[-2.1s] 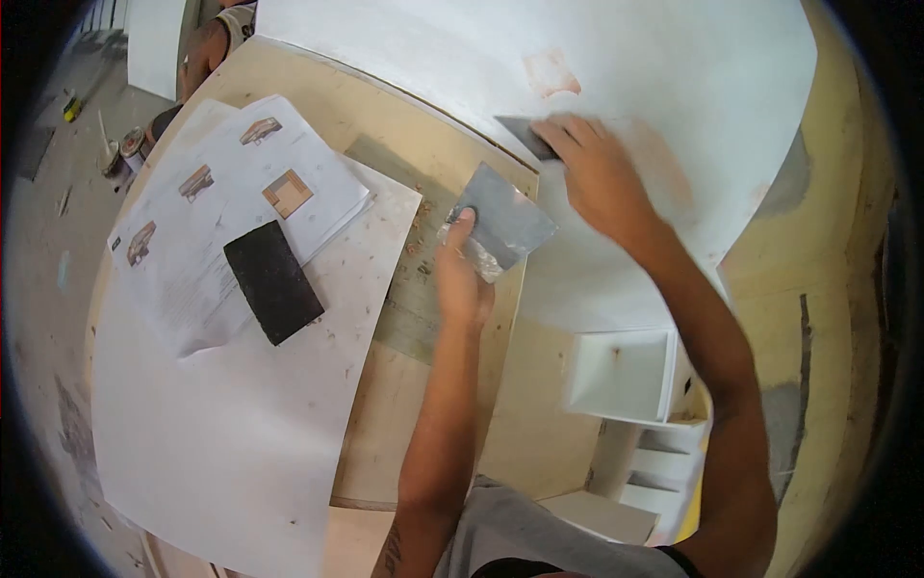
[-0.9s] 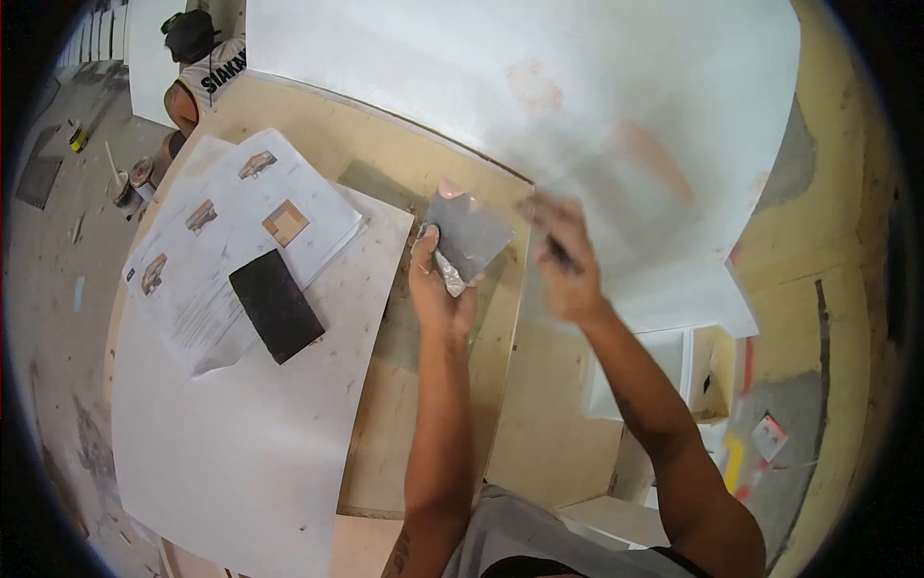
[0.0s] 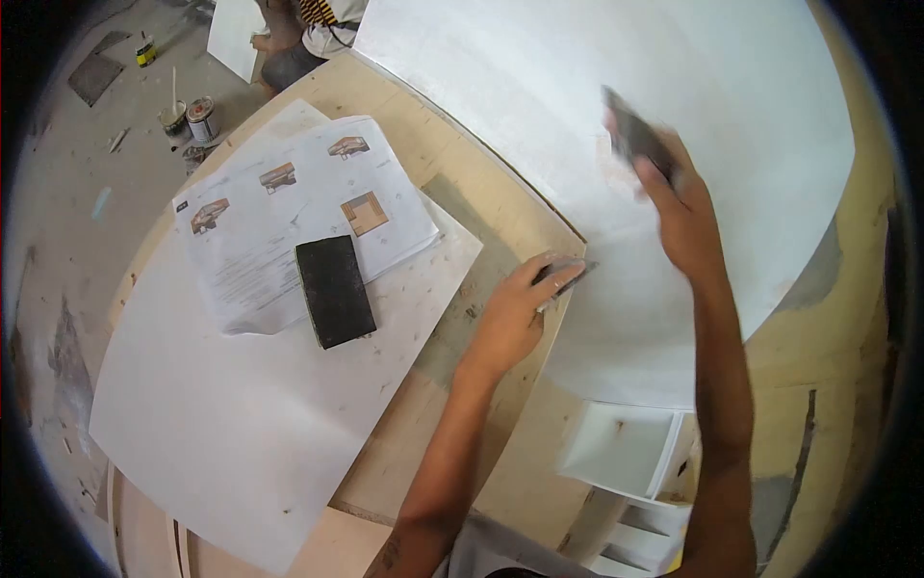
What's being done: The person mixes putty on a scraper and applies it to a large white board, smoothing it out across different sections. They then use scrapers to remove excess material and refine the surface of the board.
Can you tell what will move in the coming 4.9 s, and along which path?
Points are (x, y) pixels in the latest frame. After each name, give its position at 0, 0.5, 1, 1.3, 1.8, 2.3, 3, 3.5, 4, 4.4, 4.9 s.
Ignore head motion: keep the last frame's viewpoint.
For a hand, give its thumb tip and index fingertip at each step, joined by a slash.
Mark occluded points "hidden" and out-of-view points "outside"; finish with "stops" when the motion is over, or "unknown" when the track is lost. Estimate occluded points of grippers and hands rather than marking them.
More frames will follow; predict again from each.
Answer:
metal scraper with pink putty: (566, 275) (554, 283) (528, 264) (513, 267) (550, 281) (499, 267) (546, 277) (546, 280) (551, 308) (632, 360) (666, 427)
dark metal scraper: (637, 134) (555, 85) (534, 99) (549, 223) (536, 102) (590, 106) (698, 121) (627, 310) (614, 309) (645, 355) (658, 379)
left hand: (531, 308)/(581, 275) (518, 311)/(561, 271) (518, 300)/(534, 262) (478, 253)/(497, 246) (519, 267)/(539, 260) (464, 255)/(489, 244) (524, 254)/(543, 244) (525, 263)/(540, 252) (543, 288)/(551, 280) (631, 340)/(624, 333) (677, 403)/(660, 396)
right hand: (639, 171)/(633, 133) (564, 106)/(550, 69) (558, 103)/(543, 77) (573, 236)/(519, 209) (566, 126)/(531, 99) (570, 139)/(556, 117) (694, 158)/(685, 118) (639, 331)/(634, 293) (605, 328)/(616, 303) (626, 375)/(649, 350) (652, 386)/(662, 372)

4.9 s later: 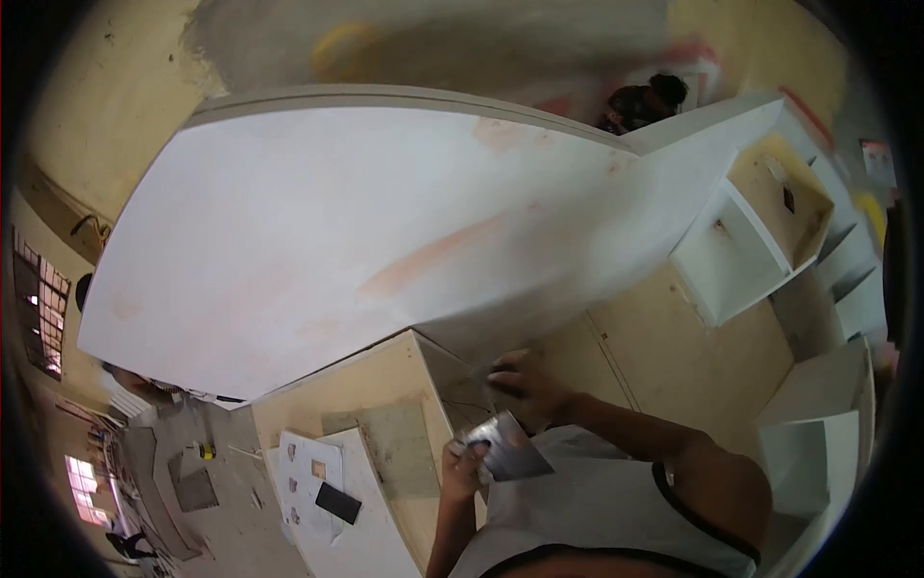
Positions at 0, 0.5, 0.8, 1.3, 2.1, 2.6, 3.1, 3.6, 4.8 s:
metal scraper with pink putty: (505, 448) (594, 384) (645, 305) (676, 264) (696, 273) (707, 255) (717, 268) (685, 267) (618, 363)
dark metal scraper: (502, 387) (594, 344) (688, 277) (702, 245) (756, 229) (751, 247) (715, 284) (719, 267) (671, 264)
left hand: (471, 443)/(480, 428) (573, 385)/(574, 378) (631, 307)/(631, 303) (676, 268)/(655, 264) (697, 270)/(689, 268) (709, 248)/(701, 252) (716, 253)/(704, 258) (685, 254)/(670, 255) (603, 373)/(598, 363)
right hand: (507, 394)/(495, 383) (596, 326)/(584, 340) (695, 279)/(687, 272) (710, 240)/(694, 236) (759, 243)/(761, 230) (756, 269)/(762, 249) (719, 271)/(708, 263) (725, 281)/(720, 261) (669, 270)/(661, 257)

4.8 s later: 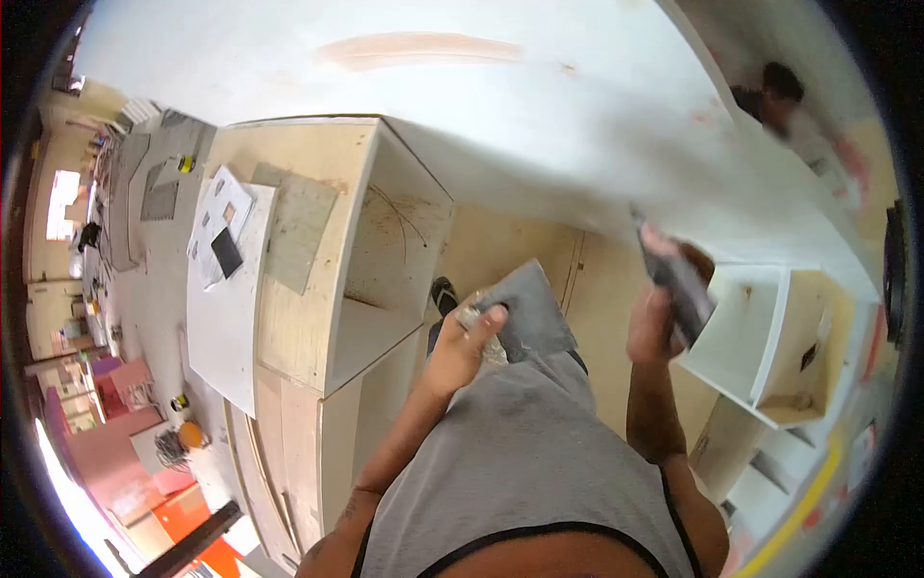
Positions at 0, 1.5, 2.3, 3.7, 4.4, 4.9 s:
metal scraper with pink putty: (523, 314) (135, 209) (170, 216) (274, 190) (260, 192) (252, 202)
dark metal scraper: (673, 279) (324, 248) (245, 221) (106, 103) (89, 80) (166, 191)
left hand: (495, 308)/(506, 292) (138, 221)/(133, 201) (187, 247)/(158, 220) (264, 205)/(281, 194) (253, 203)/(266, 195) (236, 200)/(256, 186)
right hand: (663, 281)/(669, 256) (326, 270)/(327, 247) (236, 220)/(252, 203) (105, 106)/(105, 101) (88, 83)/(88, 76) (163, 208)/(172, 197)

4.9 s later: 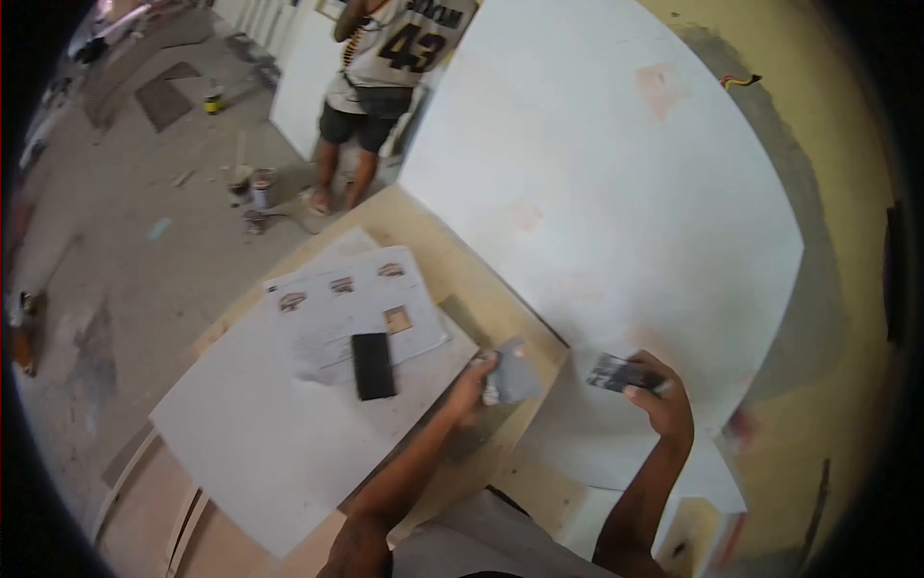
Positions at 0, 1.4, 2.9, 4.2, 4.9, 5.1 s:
metal scraper with pink putty: (510, 371) (661, 485) hidden hidden hidden hidden
dark metal scraper: (621, 374) (627, 445) hidden hidden hidden hidden
left hand: (491, 353)/(507, 352) (657, 487)/(648, 482) unknown
right hand: (626, 396)/(612, 381) (647, 425)/(625, 448) unknown

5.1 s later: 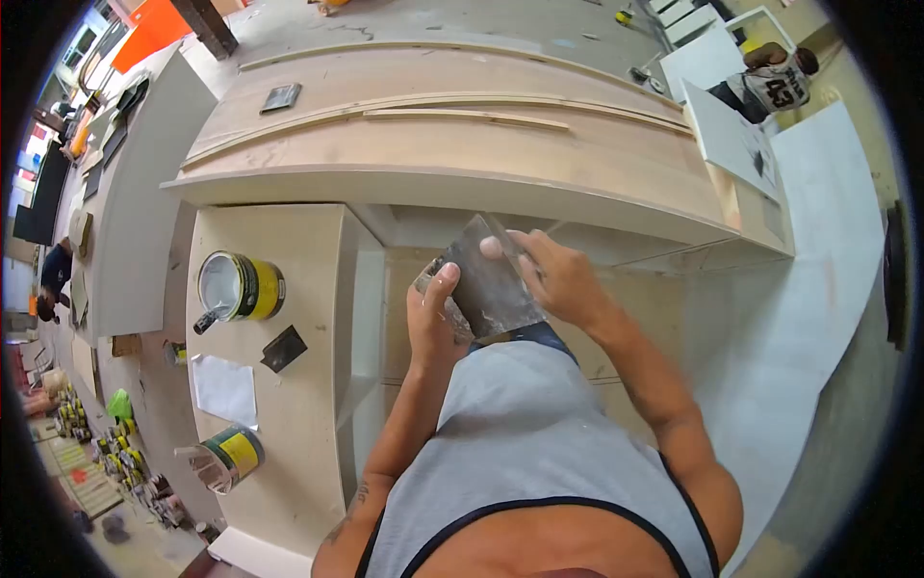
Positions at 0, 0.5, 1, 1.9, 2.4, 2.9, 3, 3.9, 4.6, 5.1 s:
metal scraper with pink putty: (481, 282) (630, 414) (682, 540) outside outside outside outside outside outside outside
dark metal scraper: (514, 249) (656, 396) (699, 499) outside outside outside outside outside outside outside
left hand: (447, 263)/(470, 250) (619, 412)/(625, 388) (686, 536)/(682, 532) outside outside outside outside outside outside outside
right hand: (531, 267)/(517, 232) (659, 364)/(634, 345) (698, 508)/(691, 503) outside outside outside outside outside outside outside

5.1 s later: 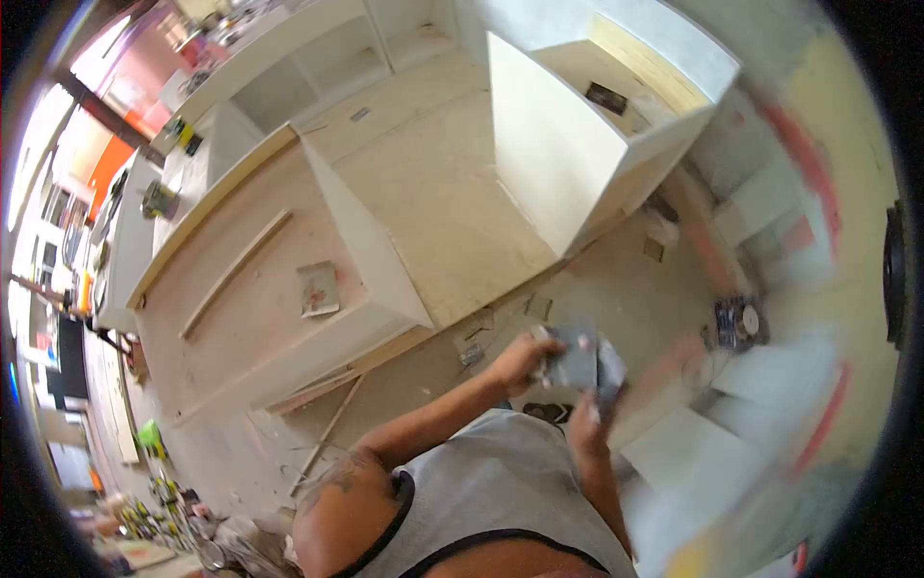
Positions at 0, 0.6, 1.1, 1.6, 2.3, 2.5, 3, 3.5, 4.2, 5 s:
metal scraper with pink putty: (569, 357) (572, 365) (707, 396) (677, 381) (716, 379) (716, 384) (696, 379) (686, 360) (712, 383) (687, 408)
dark metal scraper: (609, 376) (598, 353) (704, 346) (748, 376) (718, 349) (746, 349) (701, 384) (708, 381) (714, 390) (717, 376)
left hand: (560, 347)/(570, 346) (557, 356)/(560, 359) (704, 394)/(700, 390) (672, 384)/(673, 375) (711, 378)/(711, 373) (710, 380)/(716, 380) (691, 374)/(691, 375) (685, 370)/(675, 352) (705, 378)/(705, 374) (687, 389)/(695, 389)
right hand: (595, 388)/(608, 368) (584, 364)/(582, 357) (710, 349)/(692, 350) (747, 379)/(740, 378) (709, 372)/(707, 367) (747, 357)/(735, 354) (715, 383)/(706, 364) (718, 384)/(709, 379) (709, 392)/(709, 387) (724, 383)/(713, 369)

